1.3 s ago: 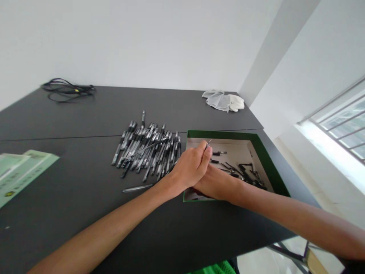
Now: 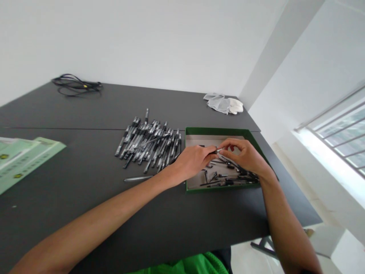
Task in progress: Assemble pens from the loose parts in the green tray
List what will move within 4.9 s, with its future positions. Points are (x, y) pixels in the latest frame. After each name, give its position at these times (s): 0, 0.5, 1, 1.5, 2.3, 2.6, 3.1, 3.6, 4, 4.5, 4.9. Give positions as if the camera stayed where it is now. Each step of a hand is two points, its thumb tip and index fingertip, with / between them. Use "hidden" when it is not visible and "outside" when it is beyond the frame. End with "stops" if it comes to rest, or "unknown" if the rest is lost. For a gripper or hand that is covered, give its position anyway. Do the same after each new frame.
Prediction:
clear pen barrel with black grip: (213, 152) (213, 154) (213, 155) (212, 155) (212, 151) (212, 150) (212, 149) (210, 144) stops
silver pen tip: (219, 150) (218, 153) (218, 153) (218, 155) (218, 148) (218, 147) (218, 146) (214, 141) stops
left hand: (217, 156)/(214, 157) (218, 158)/(215, 159) (218, 159)/(216, 158) (218, 159)/(214, 159) (218, 155)/(213, 158) (216, 153)/(210, 157) (216, 152)/(210, 157) (212, 148)/(211, 153) stops
right hand: (220, 152)/(219, 151) (220, 152)/(221, 157) (219, 153)/(223, 158) (218, 155)/(223, 160) (226, 146)/(228, 157) (228, 161)/(226, 160) (225, 163)/(225, 165) (232, 159)/(230, 155) (232, 164)/(228, 163) (233, 158)/(231, 152) (239, 162)/(235, 160)

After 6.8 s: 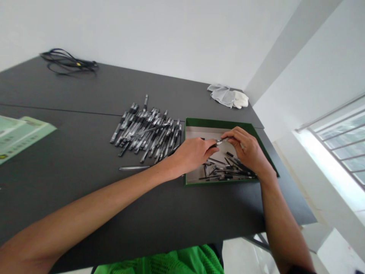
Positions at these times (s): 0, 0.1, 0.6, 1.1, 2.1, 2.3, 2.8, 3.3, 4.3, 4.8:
clear pen barrel with black grip: hidden hidden hidden hidden hidden hidden hidden (208, 153) (210, 132) (214, 137)
thin black ink refill: hidden hidden hidden hidden hidden hidden hidden (211, 164) (223, 125) (240, 130)
left hand: (217, 149)/(213, 148) (218, 149)/(213, 148) (215, 151)/(213, 148) (216, 150)/(214, 154) (173, 96)/(182, 91) (200, 134)/(210, 132) (202, 155)/(207, 150) (199, 158)/(200, 158) (209, 141)/(208, 139) (214, 141)/(219, 139)
right hand: (230, 139)/(221, 139) (228, 141)/(220, 140) (226, 144)/(221, 141) (226, 143)/(221, 141) (224, 148)/(219, 141) (218, 160)/(209, 153) (218, 156)/(209, 151) (219, 164)/(215, 163) (245, 126)/(241, 128) (270, 120)/(259, 126)

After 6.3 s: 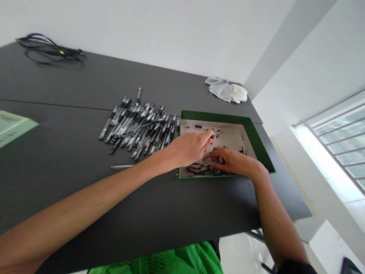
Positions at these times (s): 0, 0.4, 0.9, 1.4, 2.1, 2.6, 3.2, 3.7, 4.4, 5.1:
clear pen barrel with black grip: (213, 135) (210, 135) (209, 135) (210, 134) (210, 135) (210, 137) (211, 146) stops
left hand: (210, 142)/(209, 144) (211, 139)/(207, 144) (211, 140)/(206, 146) (211, 140)/(206, 146) (210, 140)/(206, 146) (211, 142)/(207, 145) (213, 149)/(212, 149) stops
right hand: (211, 167)/(205, 163) (224, 147)/(218, 148) (238, 154)/(230, 152) (223, 160)/(220, 160) (223, 166)/(220, 164) (218, 154)/(220, 159) (226, 149)/(227, 153) (219, 148)/(226, 159) (217, 150)/(220, 151) (218, 147)/(224, 154)

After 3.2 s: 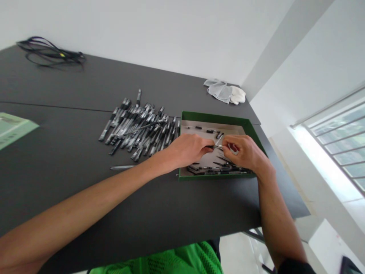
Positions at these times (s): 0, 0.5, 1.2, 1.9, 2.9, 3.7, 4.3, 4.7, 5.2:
right hand: (224, 149)/(226, 153) (218, 148)/(225, 159) (216, 150)/(219, 151) (217, 148)/(223, 154) (217, 149)/(219, 148) (217, 146)/(222, 154) stops

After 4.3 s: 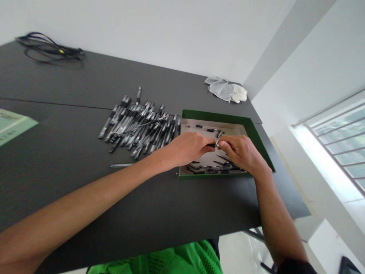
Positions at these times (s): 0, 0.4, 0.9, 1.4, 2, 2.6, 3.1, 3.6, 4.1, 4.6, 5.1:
clear pen barrel with black grip: (211, 145) (211, 145) (211, 145) (211, 145) (211, 144) (207, 127) (204, 125) (206, 139) (207, 145) (210, 145) (211, 145)
silver pen tip: (217, 145) (217, 145) (217, 145) (218, 145) (217, 144) (211, 123) (208, 121) (215, 137) hidden hidden hidden
clear pen cap: hidden hidden hidden hidden hidden hidden hidden (227, 137) (221, 143) stops
left hand: (214, 149)/(211, 148) (214, 149)/(212, 147) (213, 149)/(211, 148) (214, 149)/(212, 147) (213, 148)/(212, 147) (207, 132)/(207, 135) (204, 131)/(206, 133) (214, 143)/(210, 145) (213, 151)/(210, 150) (210, 150)/(206, 155) (212, 149)/(212, 151)
right hand: (218, 145)/(222, 151) (219, 144)/(222, 150) (218, 145)/(223, 150) (219, 144)/(222, 149) (217, 147)/(219, 146) (197, 164)/(201, 163) (197, 163)/(197, 161) (232, 142)/(228, 140) (227, 144)/(220, 141) (223, 146)/(216, 144) (224, 144)/(217, 143)

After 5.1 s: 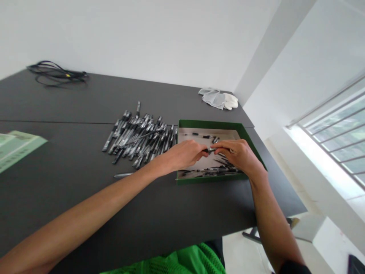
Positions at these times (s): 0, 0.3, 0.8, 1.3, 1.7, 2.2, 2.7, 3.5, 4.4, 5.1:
clear pen barrel with black grip: (205, 150) (210, 145) (182, 98) hidden hidden hidden hidden hidden hidden hidden
clear pen cap: (213, 149) (219, 141) (190, 90) hidden hidden hidden hidden hidden hidden hidden
thin black ink refill: hidden hidden hidden hidden hidden hidden hidden (218, 162) (219, 145) (219, 151)
left hand: (207, 154)/(208, 156) (212, 143)/(212, 153) (175, 112)/(179, 108) unknown
right hand: (217, 148)/(211, 148) (225, 140)/(219, 139) (235, 132)/(242, 116) (228, 138)/(225, 131) (228, 139)/(225, 137) (228, 143)/(223, 135) (225, 141)/(223, 136) (220, 165)/(220, 164) (218, 145)/(217, 144) (219, 146)/(213, 140)

